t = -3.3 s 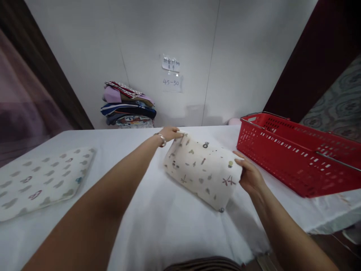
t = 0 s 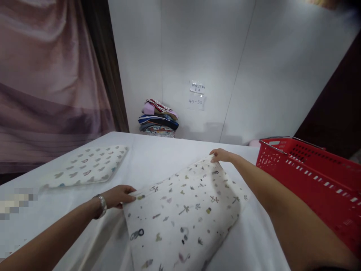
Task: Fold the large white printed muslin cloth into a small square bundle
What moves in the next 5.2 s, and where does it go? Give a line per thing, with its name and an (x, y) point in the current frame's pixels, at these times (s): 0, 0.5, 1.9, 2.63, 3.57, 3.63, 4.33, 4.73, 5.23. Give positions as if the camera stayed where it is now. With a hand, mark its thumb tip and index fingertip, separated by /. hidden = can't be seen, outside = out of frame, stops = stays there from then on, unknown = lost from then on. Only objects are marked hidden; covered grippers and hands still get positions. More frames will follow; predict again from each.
white printed muslin cloth: (183, 214) (181, 207) (186, 184) (180, 186) (201, 182) (205, 183) (211, 185) (214, 187) (214, 186)
right hand: (213, 162)/(210, 156) (224, 153)/(222, 150) (245, 216)/(236, 211) (194, 170)/(193, 163) (225, 167)/(216, 167) (228, 170)/(219, 169) (226, 172)/(228, 168) (225, 175)/(228, 167) (230, 179)/(233, 174)

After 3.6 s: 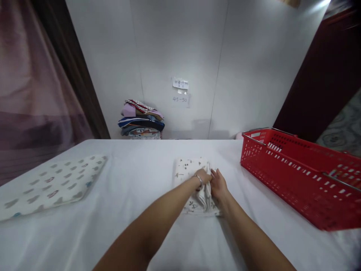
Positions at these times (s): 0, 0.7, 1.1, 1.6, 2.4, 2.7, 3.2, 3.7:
white printed muslin cloth: (193, 184) (200, 184) (202, 186) (203, 185) (201, 185) (201, 184) (202, 183) (201, 186)
left hand: (210, 179)/(208, 178) (220, 182)/(218, 181) (199, 180)/(199, 174) (198, 189)/(196, 182) (223, 204)/(223, 202) (227, 204)/(226, 205) (224, 194)/(223, 196) (227, 210)/(228, 208)
right hand: (215, 168)/(206, 168) (213, 170)/(216, 165) (212, 173)/(216, 164) (217, 176)/(220, 170) (230, 206)/(225, 198) (231, 205)/(226, 199) stops

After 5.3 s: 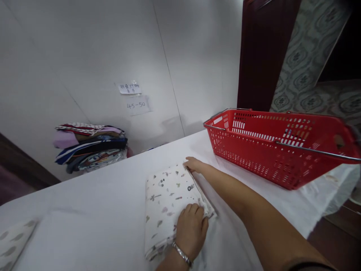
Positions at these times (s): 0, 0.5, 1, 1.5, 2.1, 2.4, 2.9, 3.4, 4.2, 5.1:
white printed muslin cloth: (173, 203) (174, 204) (174, 203) (172, 204) (172, 203) (178, 207) (181, 208) (175, 203) (173, 210) (172, 209)
left hand: (204, 218)/(205, 219) (205, 220)/(207, 220) (207, 220)/(211, 215) (205, 236)/(205, 218) (173, 222)/(170, 208) (164, 190)/(162, 180) (168, 180)/(161, 174) (168, 221)/(167, 204) (159, 258)/(154, 245) (146, 264)/(153, 248)

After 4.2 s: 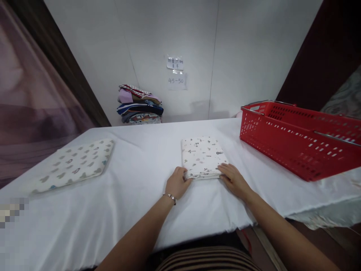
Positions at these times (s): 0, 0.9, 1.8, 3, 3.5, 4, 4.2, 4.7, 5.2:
left hand: (190, 179)/(188, 172) (182, 179)/(187, 172) (187, 179)/(188, 174) (189, 175)/(191, 173) (190, 173)/(192, 174) stops
right hand: (222, 176)/(217, 168) (225, 177)/(219, 170) (218, 176)/(213, 168) (209, 175)/(204, 170) stops

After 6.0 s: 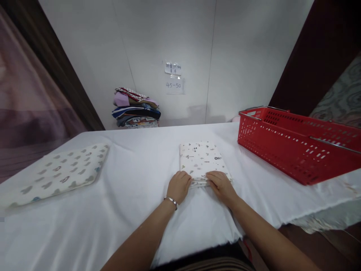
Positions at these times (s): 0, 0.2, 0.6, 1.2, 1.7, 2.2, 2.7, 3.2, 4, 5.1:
left hand: (192, 179)/(191, 182) (192, 179)/(192, 181) (196, 182)/(200, 182) (199, 182)/(201, 184) (199, 180)/(201, 181) (199, 179)/(201, 180) (203, 178)/(209, 175) (217, 173)/(216, 174) (221, 172)/(218, 177) (224, 177)/(223, 177)
right hand: (210, 181)/(205, 177) (211, 179)/(205, 176) (210, 178)/(205, 175) (210, 178)/(205, 175) (209, 182)/(204, 175) (221, 177)/(215, 173) (231, 177)/(223, 173) (231, 176)/(230, 175) (231, 178)/(229, 180) (228, 174)/(228, 172)

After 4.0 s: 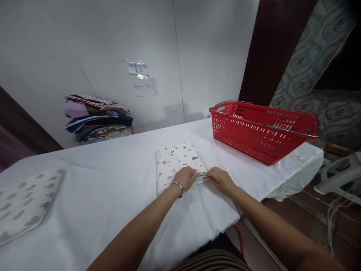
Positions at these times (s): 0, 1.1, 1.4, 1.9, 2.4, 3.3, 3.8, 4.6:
white printed muslin cloth: (178, 163) (177, 166) (177, 166) (179, 166) (176, 169) (182, 171) (183, 173) (184, 169)
left hand: (198, 173)/(196, 178) (202, 177)/(201, 177) (201, 177)/(201, 178) (180, 188)/(183, 185) (169, 193)/(172, 190) (175, 177)/(172, 168) (174, 153)/(169, 148) (166, 157)/(160, 153)
right hand: (208, 176)/(206, 179) (205, 173)/(206, 171) (204, 172)/(203, 172) (208, 177)/(207, 179) (173, 172)/(170, 164) (174, 151)/(178, 143) (179, 152)/(183, 145) (190, 152)/(193, 145)

